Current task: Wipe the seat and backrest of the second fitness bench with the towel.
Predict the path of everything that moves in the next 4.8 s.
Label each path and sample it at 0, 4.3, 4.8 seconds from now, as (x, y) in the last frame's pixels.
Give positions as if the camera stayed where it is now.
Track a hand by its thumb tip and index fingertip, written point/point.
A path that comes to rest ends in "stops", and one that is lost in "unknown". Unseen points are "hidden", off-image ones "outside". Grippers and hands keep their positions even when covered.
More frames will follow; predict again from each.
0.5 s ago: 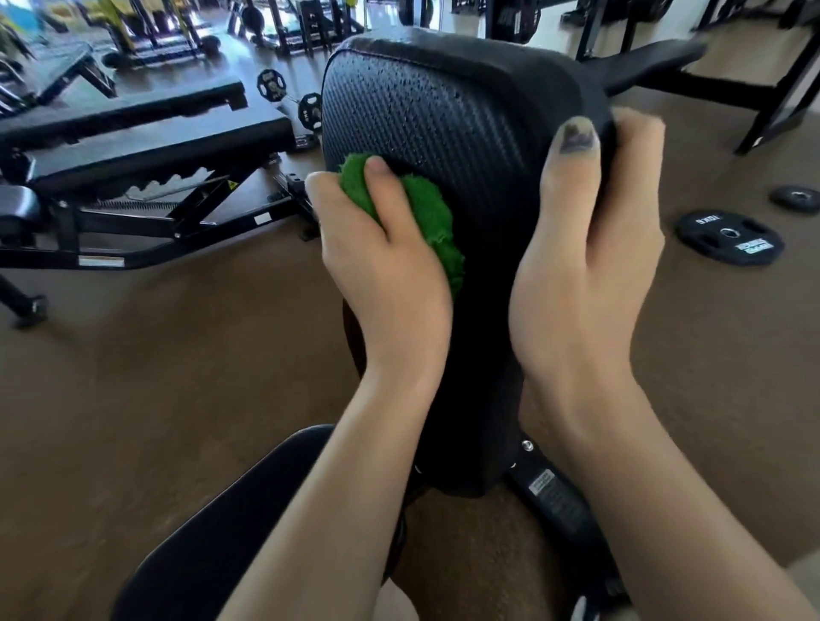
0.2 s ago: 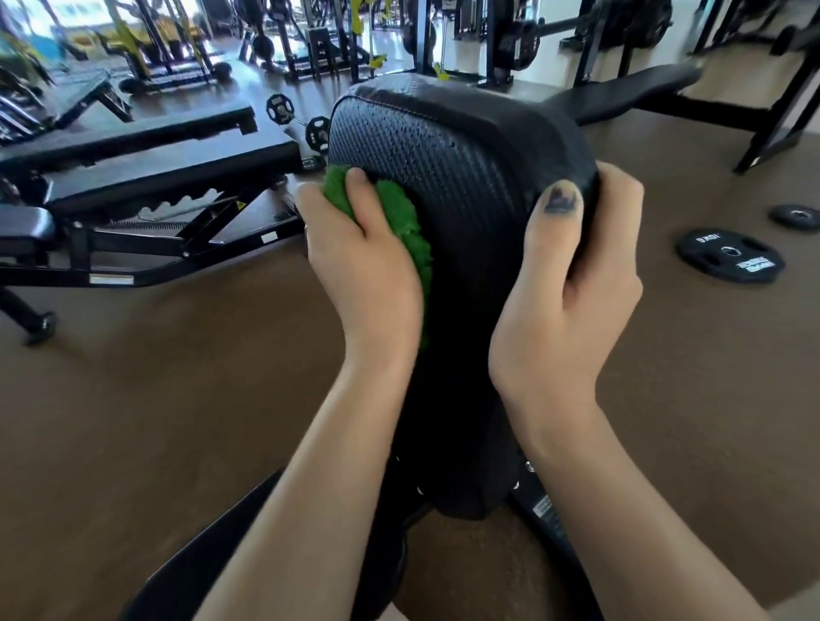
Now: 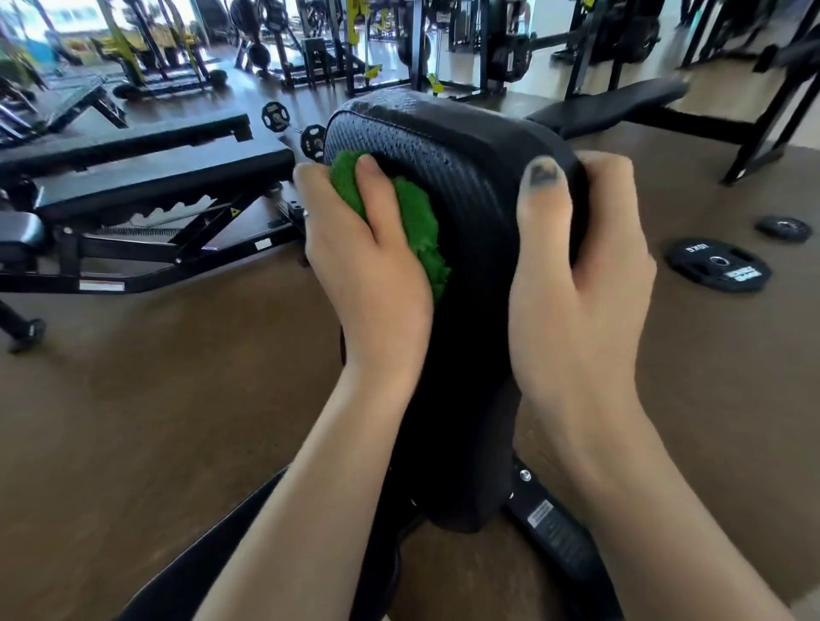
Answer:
green towel: (400, 218) hidden (350, 293)

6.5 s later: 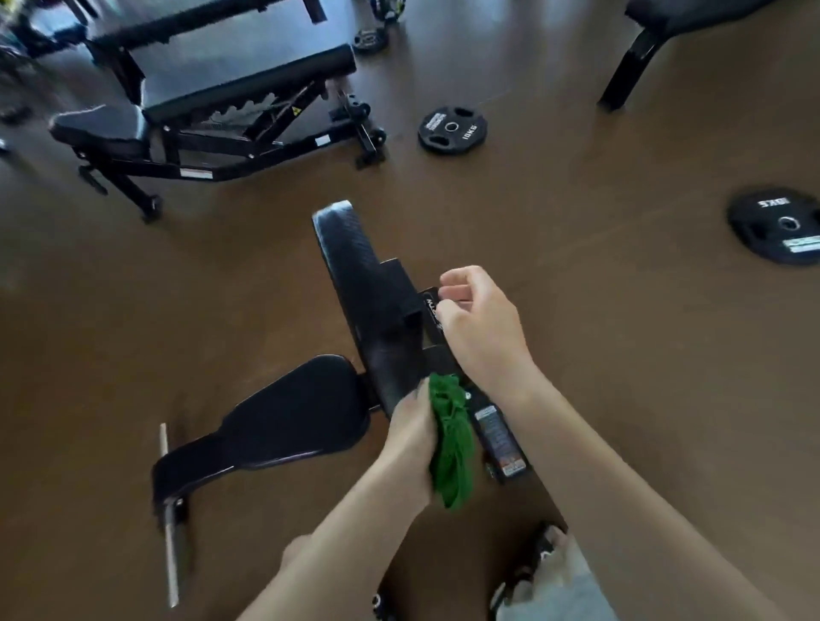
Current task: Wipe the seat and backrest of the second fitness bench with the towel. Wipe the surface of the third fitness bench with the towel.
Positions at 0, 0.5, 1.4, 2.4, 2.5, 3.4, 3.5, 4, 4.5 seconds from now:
green towel: (450, 438) (642, 211) outside outside outside outside outside outside (322, 38)
left hand: (436, 381)/(458, 395) (678, 27)/(651, 181) outside outside outside outside outside outside (305, 42)/(300, 38)
right hand: (443, 306)/(434, 282) (745, 158)/(658, 129) outside outside outside outside outside outside (310, 40)/(307, 31)

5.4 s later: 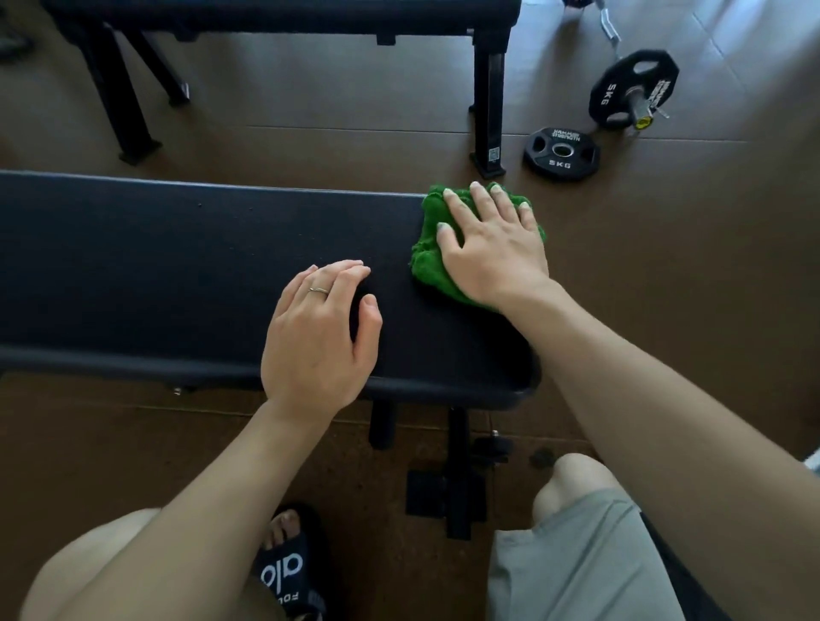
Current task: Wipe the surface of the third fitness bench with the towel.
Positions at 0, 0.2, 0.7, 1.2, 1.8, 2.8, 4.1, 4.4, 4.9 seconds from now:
green towel: (471, 245) (474, 310) (488, 286) (492, 274) (488, 321) (482, 297) (431, 324) (287, 324) (299, 323)
left hand: (361, 290)/(360, 270) (362, 293)/(363, 285) (365, 294)/(363, 285) (364, 295)/(363, 288) (365, 294)/(363, 287) (361, 292)/(355, 300) (222, 271)/(225, 259) (214, 272)/(228, 257) (208, 269)/(226, 257)
right hand: (445, 226)/(453, 190) (446, 305)/(459, 253) (482, 274)/(497, 234) (486, 262)/(509, 225) (481, 312)/(499, 265) (459, 290)/(472, 246) (391, 312)/(421, 268) (237, 313)/(271, 266) (251, 309)/(288, 261)

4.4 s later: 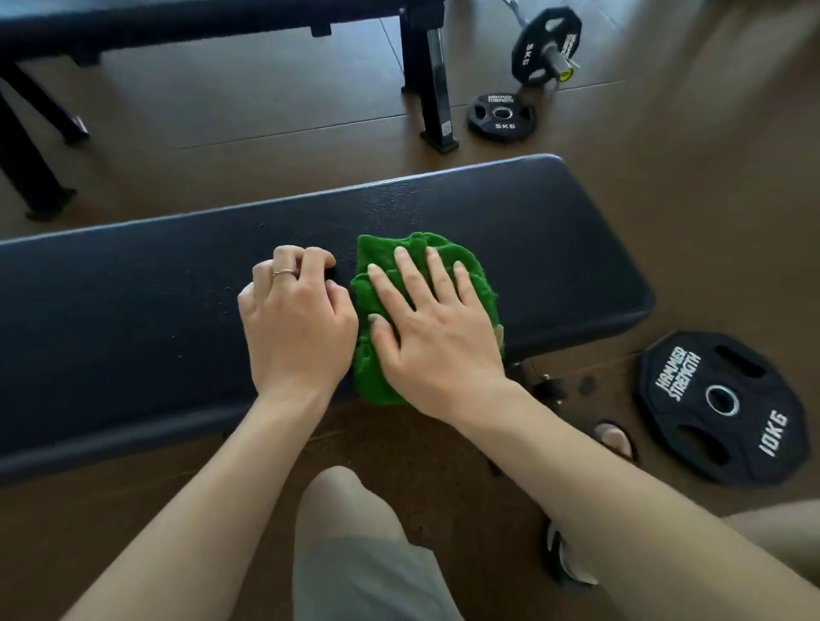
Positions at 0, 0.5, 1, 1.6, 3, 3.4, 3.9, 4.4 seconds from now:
green towel: (423, 314) (431, 310) (466, 297) (532, 195) (398, 219) (540, 253) (443, 286) (322, 333)
left hand: (325, 286)/(326, 268) (320, 284)/(324, 269) (318, 287)/(323, 268) (315, 285)/(314, 272) (312, 293)/(310, 277) (317, 292)/(313, 276) (314, 292)/(317, 279) (193, 318)/(185, 306)
right hand: (377, 316)/(379, 265) (387, 309)/(393, 256) (421, 295)/(413, 248) (515, 172)/(523, 148) (374, 205)/(376, 176) (513, 244)/(540, 206) (404, 284)/(417, 232) (266, 348)/(261, 291)

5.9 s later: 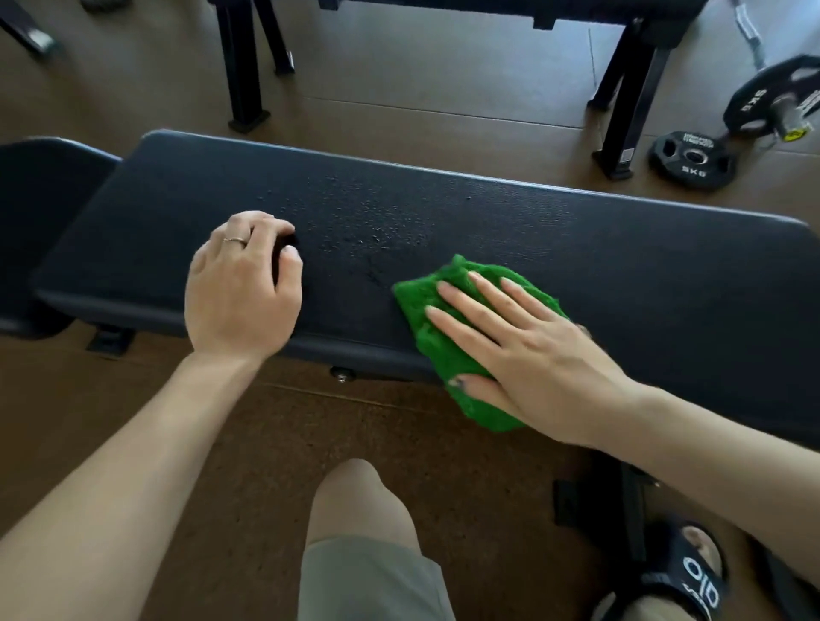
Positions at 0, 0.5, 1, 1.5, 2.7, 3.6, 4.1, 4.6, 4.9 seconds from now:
green towel: (480, 337) (416, 326) (395, 314) (479, 220) (389, 199) (428, 229) (378, 275) (288, 298) (236, 282)
left hand: (286, 246)/(288, 233) (278, 248)/(287, 235) (275, 250)/(287, 233) (272, 246)/(288, 232) (272, 246)/(284, 230) (279, 245)/(287, 235) (128, 238)/(128, 226) (117, 252)/(130, 229) (104, 250)/(120, 227)
right hand: (454, 374)/(434, 306) (393, 364)/(376, 292) (361, 334)/(353, 273) (447, 201)/(458, 167) (363, 173)/(368, 153) (398, 231)/(380, 187) (341, 291)/(314, 240) (252, 327)/(224, 272) (187, 317)/(159, 258)

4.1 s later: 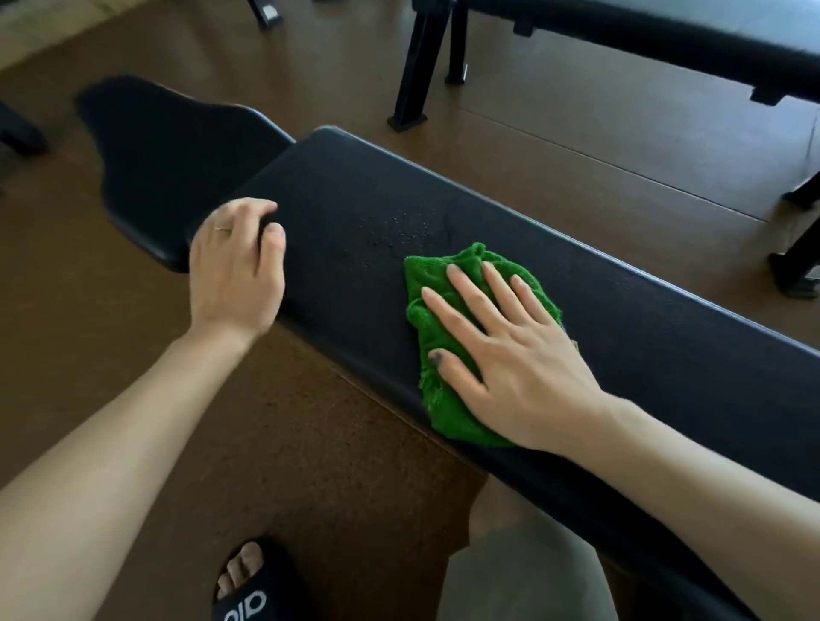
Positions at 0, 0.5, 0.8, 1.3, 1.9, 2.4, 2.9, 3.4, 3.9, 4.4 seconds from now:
green towel: (479, 343) (383, 332) (342, 293) (342, 304) (287, 271) (272, 198) (359, 232) (320, 172) (434, 209) (422, 232)
left hand: (270, 226)/(274, 211) (257, 235)/(274, 214) (247, 229)/(267, 210) (189, 229)/(204, 216) (184, 231)/(211, 217) (183, 234)/(210, 215) (185, 238)/(213, 218) stops
right hand: (436, 348)/(428, 283) (341, 349)/(335, 283) (289, 313)/(288, 249) (302, 323)/(301, 254) (253, 278)/(243, 228) (232, 184)/(239, 165) (323, 230)/(332, 186) (291, 159)/(310, 134) (412, 173)/(430, 166) (391, 224)/(411, 182)

